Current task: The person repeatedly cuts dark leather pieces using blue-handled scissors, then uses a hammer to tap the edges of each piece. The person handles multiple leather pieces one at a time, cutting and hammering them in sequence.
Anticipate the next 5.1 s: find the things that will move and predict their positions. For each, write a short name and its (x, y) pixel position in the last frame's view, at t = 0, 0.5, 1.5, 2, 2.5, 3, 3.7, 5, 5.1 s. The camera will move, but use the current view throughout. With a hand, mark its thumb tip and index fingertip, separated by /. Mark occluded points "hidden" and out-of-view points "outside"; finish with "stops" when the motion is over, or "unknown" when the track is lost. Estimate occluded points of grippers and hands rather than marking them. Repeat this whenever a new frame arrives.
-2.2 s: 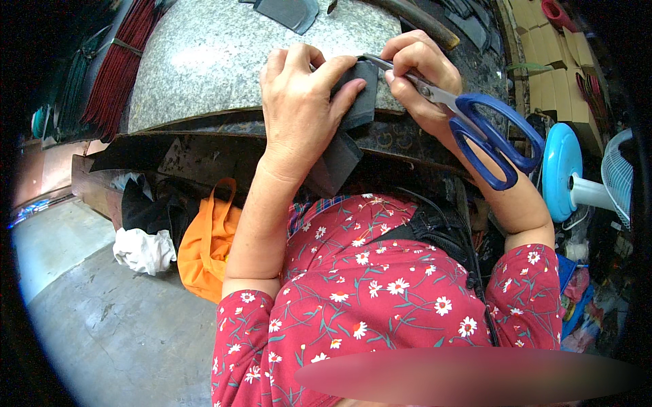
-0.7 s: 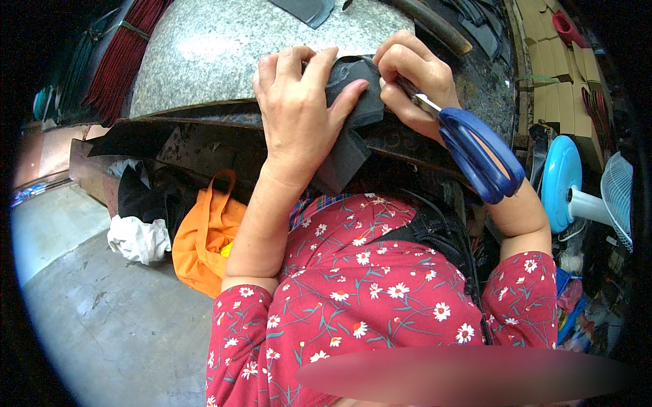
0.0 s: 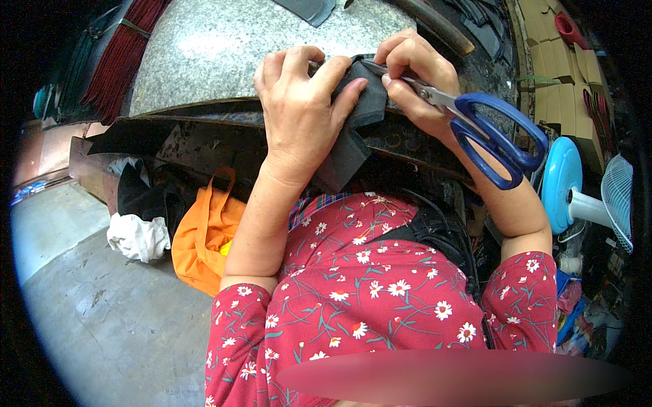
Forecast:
blue-handled scissors: (458, 108) (462, 106) (453, 109) (445, 121) (450, 107) (458, 90) (459, 92) (453, 85) (453, 77)
left hand: (357, 85)/(346, 64) (355, 86)/(344, 67) (355, 86)/(342, 66) (354, 85)/(341, 66) (352, 84)/(334, 62) (347, 88)/(338, 74) (346, 87)/(335, 72) (340, 88)/(328, 80) (339, 88)/(327, 80)
right hand: (389, 76)/(396, 74) (391, 75)/(396, 70) (388, 75)/(393, 72) (384, 80)/(387, 76) (384, 78)/(386, 73) (386, 71)/(391, 66) (383, 75)/(388, 70) (378, 78)/(380, 72) (377, 75)/(381, 69)

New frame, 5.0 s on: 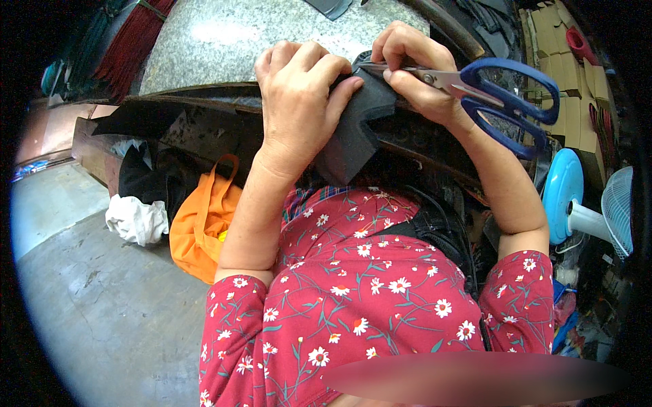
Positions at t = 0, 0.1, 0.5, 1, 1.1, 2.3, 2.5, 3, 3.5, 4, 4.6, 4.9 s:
blue-handled scissors: (465, 85) (465, 78) (504, 34) (480, 30) (476, 26) (480, 20) stops
dark notched leather piece: (357, 120) (356, 120) (356, 112) (347, 111) (342, 88) (378, 99) (378, 98) (377, 96) (373, 99) (371, 116) (368, 109) (388, 78)
left hand: (356, 82)/(345, 73) (355, 81)/(344, 73) (351, 80)/(341, 72) (330, 69)/(332, 62) (316, 54)/(316, 49) (353, 67)/(345, 62) (353, 68)/(345, 67) (349, 61)/(342, 58) (349, 60)/(342, 57) (349, 62)/(343, 70) (357, 76)/(354, 43) (350, 55)/(344, 52)
right hand: (393, 75)/(396, 69) (392, 72)/(397, 66) (426, 36)/(425, 30) (493, 57)/(497, 47) (493, 59)/(495, 44) (373, 68)/(363, 61) (378, 64)/(367, 58) (374, 63)/(373, 61) (370, 65)/(370, 63) (368, 80)/(366, 74) (405, 66)/(393, 63) (413, 40)/(383, 44)

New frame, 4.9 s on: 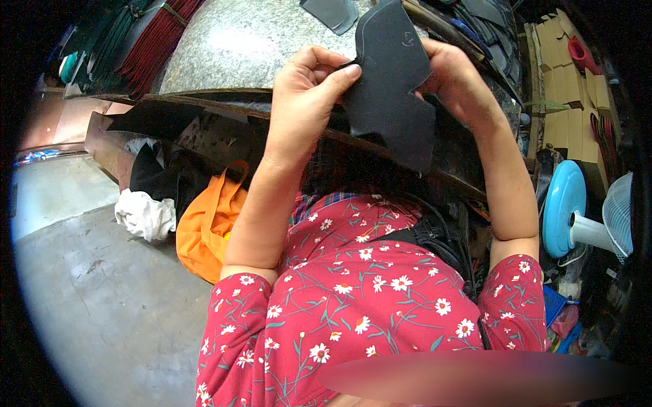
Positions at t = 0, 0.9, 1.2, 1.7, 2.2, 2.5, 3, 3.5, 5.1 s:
dark notched leather piece: (389, 90) (400, 94) (398, 97) (383, 99) (373, 99) (366, 97) (373, 94) outside (388, 83)
left hand: (356, 69)/(352, 67) (359, 84)/(357, 75) (364, 94)/(361, 90) (360, 78)/(357, 68) (355, 81)/(348, 77) (351, 75)/(348, 70) (357, 77)/(352, 75) (367, 71)/(352, 32) (354, 72)/(359, 55)
right hand: (411, 55)/(386, 60) (392, 78)/(389, 77) (396, 75)/(390, 77) (391, 80)/(380, 75) (393, 69)/(386, 70) (390, 82)/(390, 84) (386, 86)/(383, 87) (451, 27)/(446, 14) (409, 32)/(408, 28)

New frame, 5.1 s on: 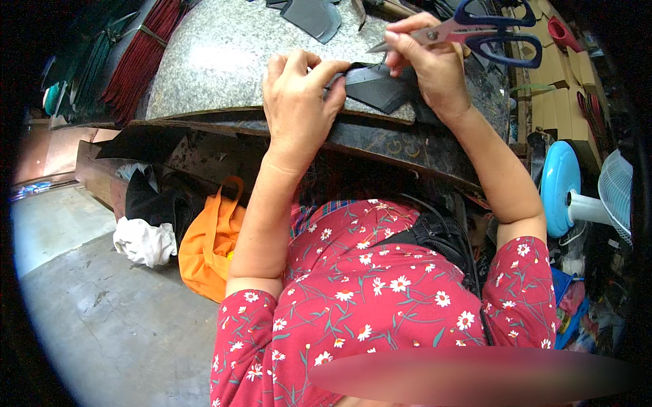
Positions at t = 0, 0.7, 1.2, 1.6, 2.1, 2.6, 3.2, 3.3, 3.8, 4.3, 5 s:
blue-handled scissors: (456, 33) (449, 91) (450, 79) (446, 73) (448, 74) (450, 70) (445, 67) (442, 70) (455, 71) (453, 84) (456, 77)
dark notched leather piece: (375, 88) (370, 92) (370, 94) (368, 94) (369, 96) (371, 95) (369, 95) (371, 94) (371, 95) (371, 99) (373, 101)
left hand: (339, 80)/(343, 62) (344, 85)/(350, 72) (345, 81)/(348, 67) (345, 85)/(343, 77) (346, 84)/(341, 81) (348, 83)/(342, 81) (348, 67)/(340, 65) (346, 63)/(338, 63) (340, 82)/(342, 74) (345, 86)/(346, 79) (348, 86)/(345, 82)
right hand: (391, 34)/(390, 30) (382, 72)/(388, 70) (375, 67)/(379, 66) (375, 63)/(377, 62) (375, 67)/(377, 66) (378, 62)/(381, 62) (374, 62)/(378, 62) (373, 63)/(377, 64) (381, 62)/(386, 63) (379, 70)/(384, 71) (383, 68)/(386, 68)

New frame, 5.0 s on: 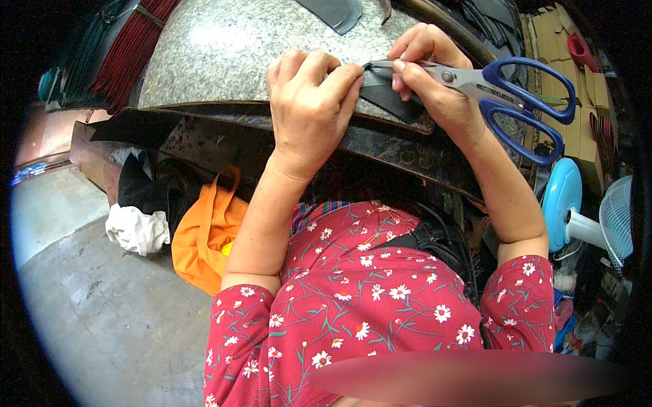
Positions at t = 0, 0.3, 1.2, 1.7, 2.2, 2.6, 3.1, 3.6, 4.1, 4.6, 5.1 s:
blue-handled scissors: (481, 85) (478, 88) (468, 92) (473, 85) (472, 78) (462, 92) (471, 45) (485, 35) (476, 32) (485, 36) (485, 36)
dark notched leather piece: (385, 98) (385, 98) (381, 96) (381, 95) (380, 95) (377, 95) (389, 93) (413, 84) (412, 82) (426, 136) (396, 129)
right hand: (399, 63)/(403, 65) (395, 67)/(399, 68) (392, 74)/(395, 71) (391, 68)/(395, 68) (388, 67)/(394, 66) (382, 72)/(387, 72) (391, 41)/(395, 44) (494, 50)/(507, 57) (482, 47)/(484, 30) (386, 80)/(347, 114) (388, 64)/(390, 69)

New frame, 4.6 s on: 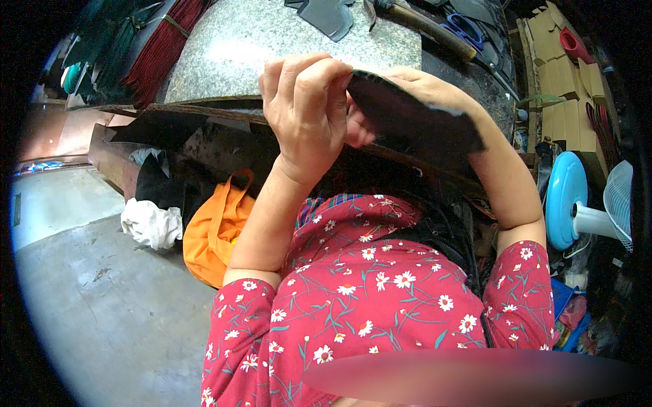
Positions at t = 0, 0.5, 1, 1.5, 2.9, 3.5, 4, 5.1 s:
dark notched leather piece: (413, 120) (390, 121) (393, 127) (395, 130) (362, 121) (370, 120) (386, 96) (365, 73)
left hand: (346, 73)/(344, 64) (357, 77)/(351, 66) (363, 71)/(359, 68) (363, 66)/(360, 68) (356, 88)/(352, 79) (358, 90)/(370, 69) (350, 82)/(348, 82) (327, 65)/(317, 57)
right hand: (374, 74)/(345, 107) (378, 63)/(383, 69) (373, 76)/(378, 77) (370, 84)/(378, 78) (386, 68)/(381, 58) (384, 68)/(371, 60) (409, 61)/(397, 69) (403, 41)/(400, 32)

